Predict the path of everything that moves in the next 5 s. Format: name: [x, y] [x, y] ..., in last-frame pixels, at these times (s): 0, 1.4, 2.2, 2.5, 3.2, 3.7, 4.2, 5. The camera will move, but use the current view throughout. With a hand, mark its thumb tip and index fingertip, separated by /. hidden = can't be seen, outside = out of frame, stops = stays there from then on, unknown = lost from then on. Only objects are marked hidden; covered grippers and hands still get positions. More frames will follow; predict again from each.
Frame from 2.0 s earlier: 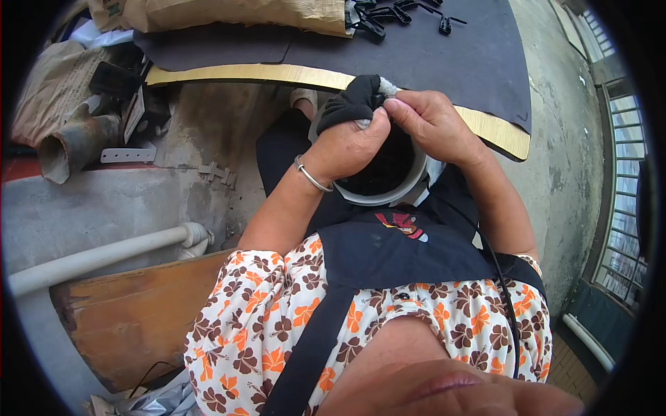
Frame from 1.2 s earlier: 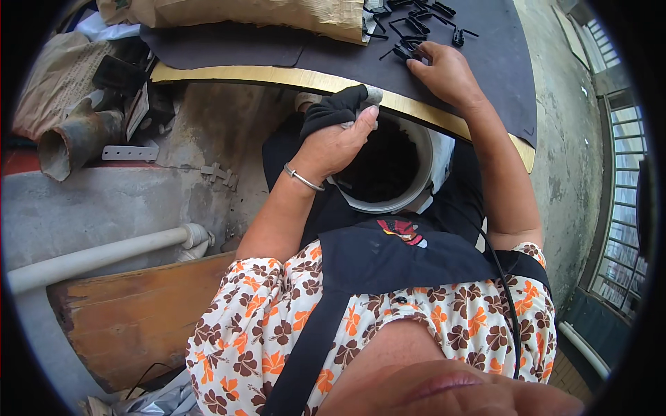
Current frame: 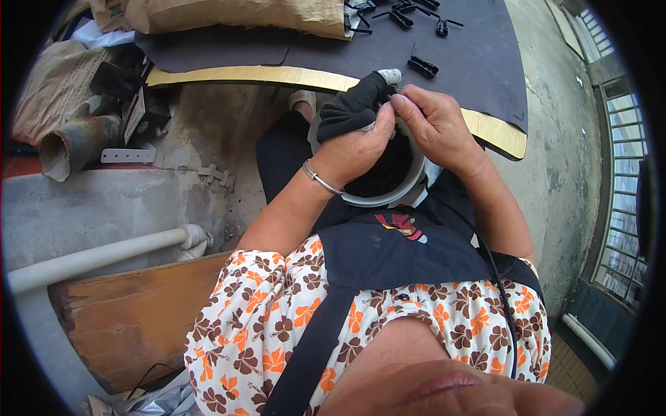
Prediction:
black plastic clip: [423, 66] [423, 66] [403, 102] [404, 107] [389, 98] [391, 98] [360, 87] [378, 99]
left hand: [391, 106]/[390, 84] [390, 112]/[392, 93] [389, 100]/[392, 75] [388, 112]/[389, 82] [394, 112]/[396, 89] [385, 111]/[390, 89] [368, 93]/[371, 75] [386, 109]/[386, 100]
right hand: [396, 99]/[405, 111] [391, 105]/[396, 119] [414, 108]/[413, 89] [422, 114]/[424, 96] [399, 95]/[407, 102] [389, 103]/[385, 113] [399, 118]/[396, 111] [383, 104]/[383, 113]

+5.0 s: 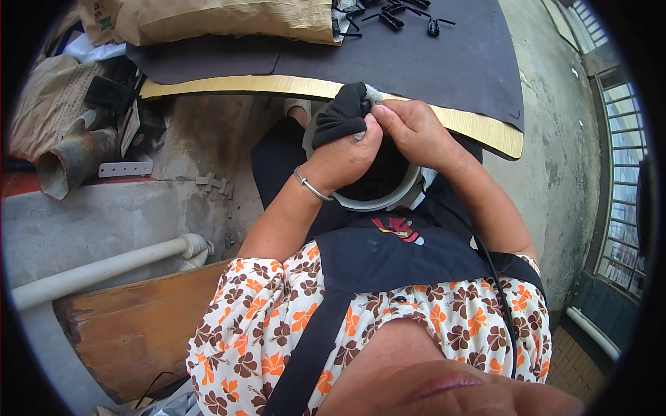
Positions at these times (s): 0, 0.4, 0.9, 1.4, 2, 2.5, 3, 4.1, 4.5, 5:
black plastic clip: hidden hidden hidden hidden [425, 81] [404, 121] [401, 126] [369, 111] [353, 102] [371, 117]
left hand: [376, 115]/[376, 106] [364, 123]/[363, 101] [379, 77]/[366, 42] [383, 113]/[377, 89] [388, 117]/[383, 95] [408, 137]/[411, 98] [409, 140]/[412, 130] [374, 124]/[371, 98] [359, 112]/[359, 86] [374, 127]/[380, 114]
right hand: [374, 110]/[374, 119] [423, 7]/[430, 8] outside [411, 49]/[424, 43] [418, 85]/[434, 79] [403, 115]/[414, 123] [401, 113]/[414, 112] [373, 116]/[373, 129] [394, 129]/[388, 122] [378, 125]/[386, 136]

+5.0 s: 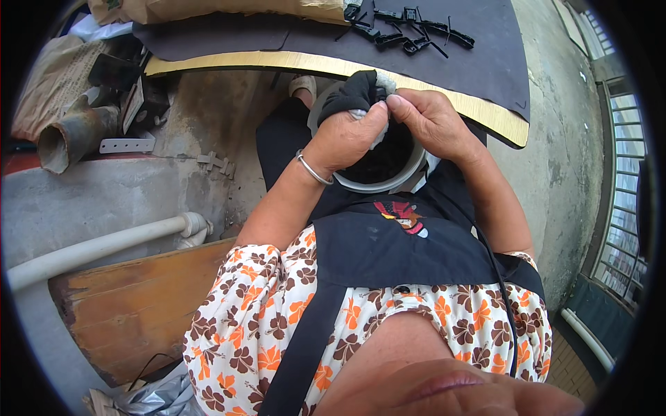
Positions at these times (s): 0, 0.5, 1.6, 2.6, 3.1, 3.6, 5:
black plastic clip: [389, 41] [389, 41] [397, 110] [379, 93] [366, 82] [385, 94] hidden
black plastic clip: [415, 46] [415, 46] [415, 46] [415, 46] [415, 46] [415, 46] [416, 106]
left hand: [384, 104]/[390, 92] [384, 111]/[381, 93] [396, 88]/[398, 68] [386, 103]/[386, 77] [374, 89]/[374, 66] [386, 106]/[394, 93] [409, 132]/[415, 102]
right hand: [388, 102]/[395, 115] [404, 80]/[415, 82] [393, 117]/[403, 107] [381, 91]/[377, 107] [407, 108]/[401, 101] [395, 98]/[404, 112] [417, 97]/[413, 107]

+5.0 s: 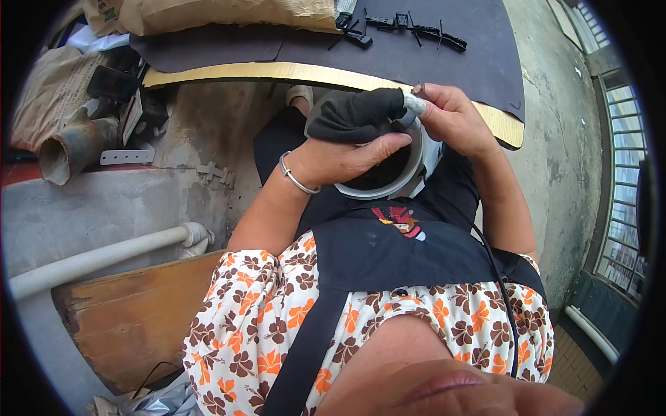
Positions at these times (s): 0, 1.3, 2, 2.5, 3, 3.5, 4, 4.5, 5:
black plastic clip: [408, 112] [380, 94] [383, 103] [381, 103] [378, 102] hidden hidden hidden hidden
black plastic clip: [454, 43] [454, 43] [454, 43] [454, 43] [454, 43] [461, 47] [405, 101] [381, 100] [381, 97]
left hand: [402, 139]/[407, 109] [378, 109]/[381, 81] [385, 110]/[396, 90] [389, 116]/[398, 95] [386, 115]/[390, 101] [377, 111]/[377, 94] [381, 88]/[372, 61] [386, 111]/[389, 81] [384, 110]/[389, 84]
right hand: [410, 103]/[407, 113] [379, 98]/[383, 111] [400, 111]/[396, 107] [391, 107]/[395, 112] [384, 104]/[392, 122] [459, 46]/[468, 40] [424, 107]/[428, 101] [395, 127]/[398, 90] [390, 107]/[393, 112]

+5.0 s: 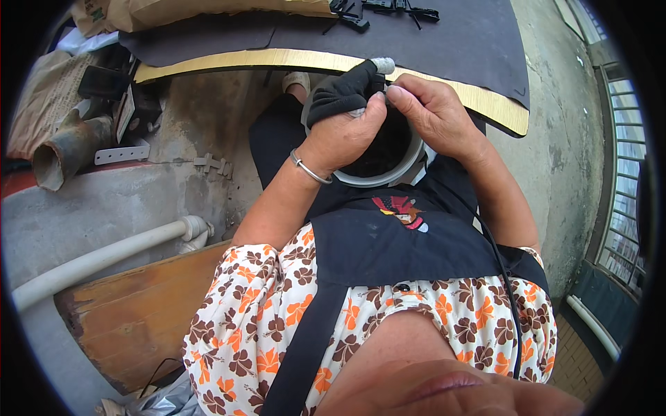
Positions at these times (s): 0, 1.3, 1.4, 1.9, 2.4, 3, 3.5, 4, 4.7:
black plastic clip: [379, 83] [374, 85] [373, 83] [360, 83] hidden hidden hidden hidden hidden
black plastic clip: [425, 15] [425, 15] [425, 15] [425, 15] [433, 38] [412, 90] [395, 77] [389, 80] [358, 71]
left hand: [382, 96]/[386, 69] [377, 97]/[385, 84] [377, 96]/[383, 84] [370, 90]/[366, 81] [365, 84]/[366, 67] [383, 62]/[390, 54] [388, 87]/[391, 63] [391, 93]/[394, 69] [373, 82]/[371, 58]
right hand: [388, 93]/[392, 98] [388, 95]/[396, 101] [388, 90]/[395, 101] [371, 82]/[374, 98] [437, 47]/[443, 33] [426, 87]/[431, 88] [396, 96]/[407, 86] [395, 83]/[403, 94] [397, 104]/[392, 99]

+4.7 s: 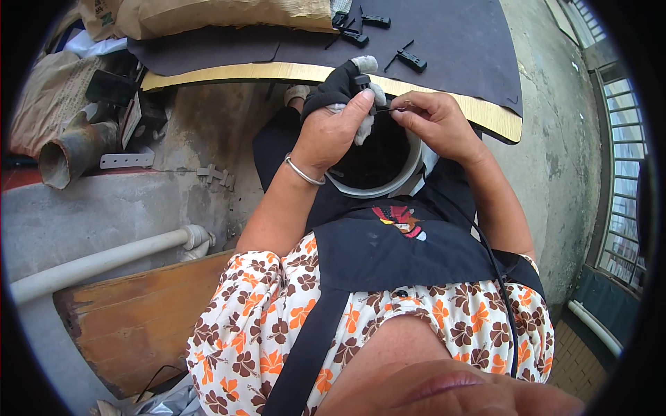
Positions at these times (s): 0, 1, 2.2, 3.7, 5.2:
black plastic clip: [412, 60] [412, 60] [391, 93] [379, 96] hidden
black plastic clip: [355, 37] [355, 37] [355, 37] [355, 37] [381, 99]
left hand: [374, 94]/[373, 71] [382, 113]/[378, 93] [389, 113]/[397, 92] [380, 105]/[389, 88] [377, 87]/[385, 81]
right hand: [397, 116]/[392, 111] [397, 92]/[406, 100] [394, 103]/[404, 98] [392, 112]/[395, 116] [394, 112]/[383, 81]

